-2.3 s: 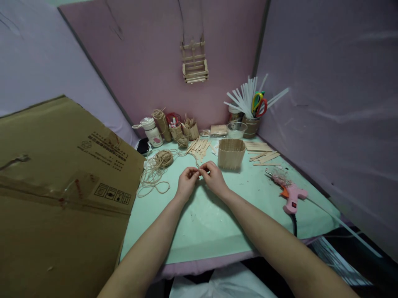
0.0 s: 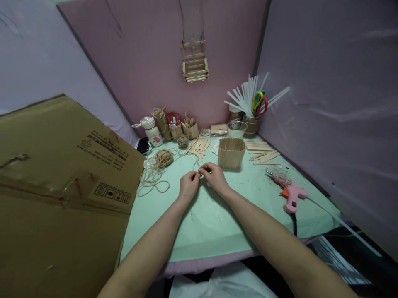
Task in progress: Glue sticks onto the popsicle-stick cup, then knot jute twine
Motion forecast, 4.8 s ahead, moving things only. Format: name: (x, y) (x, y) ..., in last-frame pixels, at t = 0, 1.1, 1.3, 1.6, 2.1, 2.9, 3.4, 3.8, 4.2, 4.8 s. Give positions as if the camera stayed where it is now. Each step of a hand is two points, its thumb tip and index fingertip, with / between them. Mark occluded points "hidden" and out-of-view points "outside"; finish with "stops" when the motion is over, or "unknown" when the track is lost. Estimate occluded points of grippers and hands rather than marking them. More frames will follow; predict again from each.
jute twine strand: (200, 172) (205, 171) (205, 170) (201, 169) (209, 173) (197, 169) stops
left hand: (199, 174)/(201, 179) (203, 175)/(206, 179) (203, 174)/(206, 178) (199, 171)/(202, 171) (207, 178)/(211, 181) (196, 170)/(199, 172) (199, 172)/(202, 177) (198, 171)/(200, 176) stops
right hand: (200, 169)/(200, 172) (207, 162)/(210, 166) (207, 161)/(210, 164) (202, 168)/(201, 166) (208, 159)/(211, 164) (200, 166)/(201, 167) (201, 169)/(201, 174) (200, 168)/(201, 173) stops

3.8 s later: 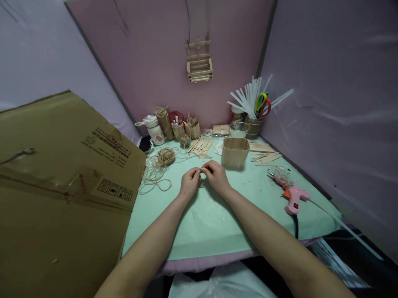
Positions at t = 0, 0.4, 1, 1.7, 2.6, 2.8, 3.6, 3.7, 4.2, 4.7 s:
left hand: (201, 170)/(202, 175) (201, 169)/(200, 170) (202, 171)/(202, 172) (201, 170)/(200, 171) (202, 170)/(201, 169) (202, 170)/(201, 170) (203, 169)/(201, 171) (203, 169)/(202, 171) (202, 173)/(205, 174) (207, 176)/(208, 182)

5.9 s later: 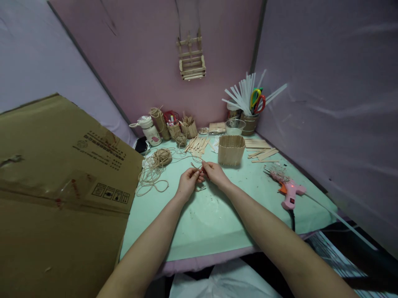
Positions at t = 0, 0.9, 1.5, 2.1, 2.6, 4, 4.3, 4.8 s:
jute twine strand: (201, 169) (210, 173) (197, 168) stops
left hand: (202, 171)/(201, 172) (211, 178)/(212, 183) (196, 170)/(199, 170) (198, 169)/(200, 171) (198, 172)/(201, 172) (198, 170)/(200, 171) stops
right hand: (201, 160)/(202, 171) (208, 159)/(210, 165) (199, 170)/(197, 168) (199, 166)/(199, 168) (201, 169)/(201, 171) (201, 169)/(201, 171) stops

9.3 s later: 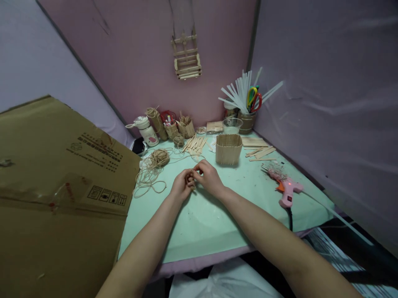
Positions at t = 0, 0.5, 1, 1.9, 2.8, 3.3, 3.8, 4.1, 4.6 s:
jute twine strand: (193, 171) (194, 170) (196, 168) (197, 170) (203, 171) (196, 168) (193, 169) (195, 169) (201, 170)
left hand: (193, 170)/(190, 173) (196, 169)/(194, 171) (196, 172)/(197, 171) (197, 172)/(199, 176) (202, 173)/(203, 177) (197, 169)/(196, 172) (194, 168)/(191, 171) (195, 171)/(195, 173) (201, 175)/(201, 176)
right hand: (195, 171)/(194, 173) (197, 169)/(196, 171) (196, 168)/(195, 170) (198, 167)/(198, 171) (203, 160)/(203, 163) (199, 162)/(200, 164) (195, 170)/(194, 172) (198, 168)/(197, 170) (204, 166)/(203, 170)

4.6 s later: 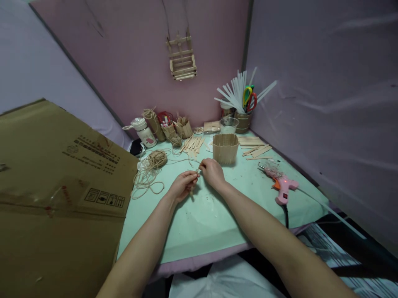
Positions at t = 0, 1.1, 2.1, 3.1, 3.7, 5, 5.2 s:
left hand: (198, 175)/(198, 176) (192, 170)/(192, 170) (193, 170)/(193, 172) (191, 170)/(192, 170) (191, 168)/(191, 168) (197, 171)/(198, 171) (198, 172)/(198, 171)
right hand: (201, 166)/(200, 170) (194, 168)/(192, 171) (194, 166)/(196, 170) (195, 170)/(195, 173) (193, 168)/(192, 168) (198, 166)/(200, 167) (198, 166)/(200, 168)

